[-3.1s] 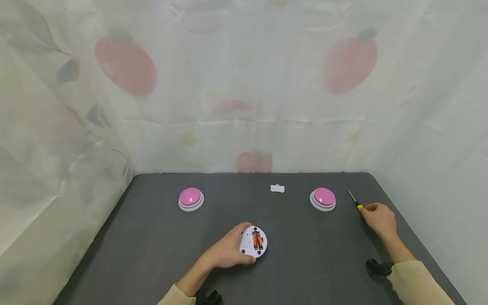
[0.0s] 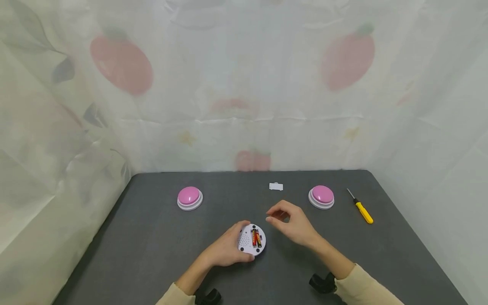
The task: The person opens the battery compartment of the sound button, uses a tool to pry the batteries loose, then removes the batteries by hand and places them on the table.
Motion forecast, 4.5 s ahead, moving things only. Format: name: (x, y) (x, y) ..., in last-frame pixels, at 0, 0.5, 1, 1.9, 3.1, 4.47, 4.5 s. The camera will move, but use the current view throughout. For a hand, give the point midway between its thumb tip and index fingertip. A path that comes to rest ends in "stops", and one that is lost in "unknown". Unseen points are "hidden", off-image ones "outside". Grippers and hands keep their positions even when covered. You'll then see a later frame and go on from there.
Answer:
red and black battery: (254, 238) (254, 238) (255, 238) (257, 236) (267, 218) (281, 192) (281, 192)
right hand: (262, 219) (253, 228) (248, 234) (252, 237) (266, 218) (280, 192) (280, 192)

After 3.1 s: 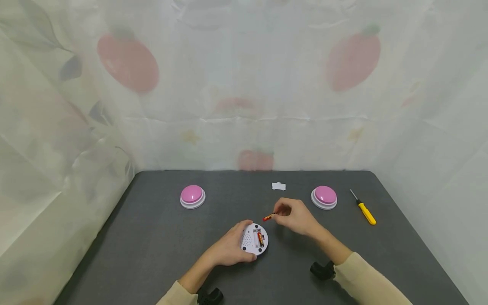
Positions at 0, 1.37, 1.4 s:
red and black battery: (269, 217) (284, 192) (284, 192)
right hand: (268, 217) (283, 192) (283, 192)

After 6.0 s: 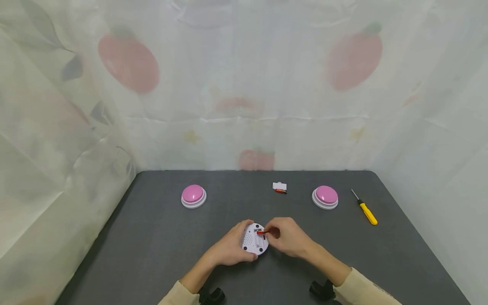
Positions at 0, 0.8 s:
red and black battery: (263, 232) (271, 214)
right hand: (260, 236) (272, 217)

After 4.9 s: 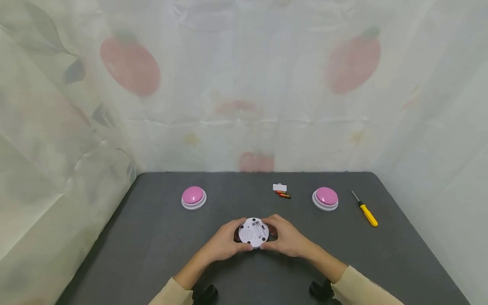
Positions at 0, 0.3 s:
round sound button with white base: (254, 233) (252, 223)
left hand: (244, 234) (241, 224)
right hand: (255, 236) (254, 225)

